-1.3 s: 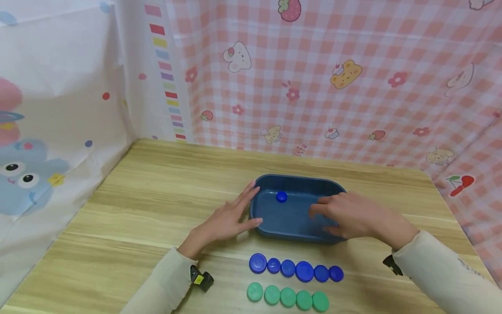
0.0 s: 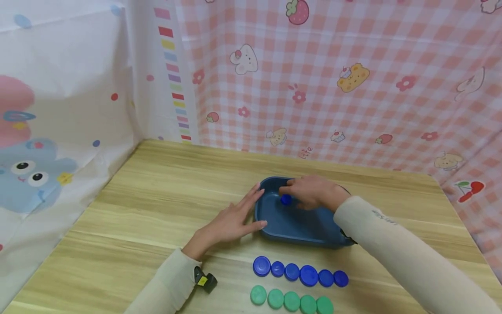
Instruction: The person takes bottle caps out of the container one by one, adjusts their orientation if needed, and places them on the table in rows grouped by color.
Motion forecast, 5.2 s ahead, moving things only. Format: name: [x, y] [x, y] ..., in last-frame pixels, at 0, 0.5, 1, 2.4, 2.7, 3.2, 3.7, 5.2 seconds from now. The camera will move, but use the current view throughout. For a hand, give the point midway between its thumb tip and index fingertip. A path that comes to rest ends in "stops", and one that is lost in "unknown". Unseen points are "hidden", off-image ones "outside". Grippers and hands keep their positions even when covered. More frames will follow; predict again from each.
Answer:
small blue bottle cap: [286, 200] [286, 200] [288, 201] [293, 204] [297, 204] [312, 212] [335, 239] [359, 277]
right hand: [284, 200] [283, 199] [286, 200] [288, 204] [292, 205] [308, 212] [330, 235] [351, 274]

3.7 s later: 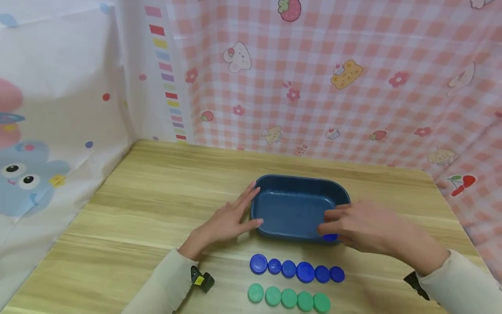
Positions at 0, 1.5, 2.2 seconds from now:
small blue bottle cap: [330, 235] [354, 273] [352, 273]
right hand: [325, 232] [347, 270] [343, 271]

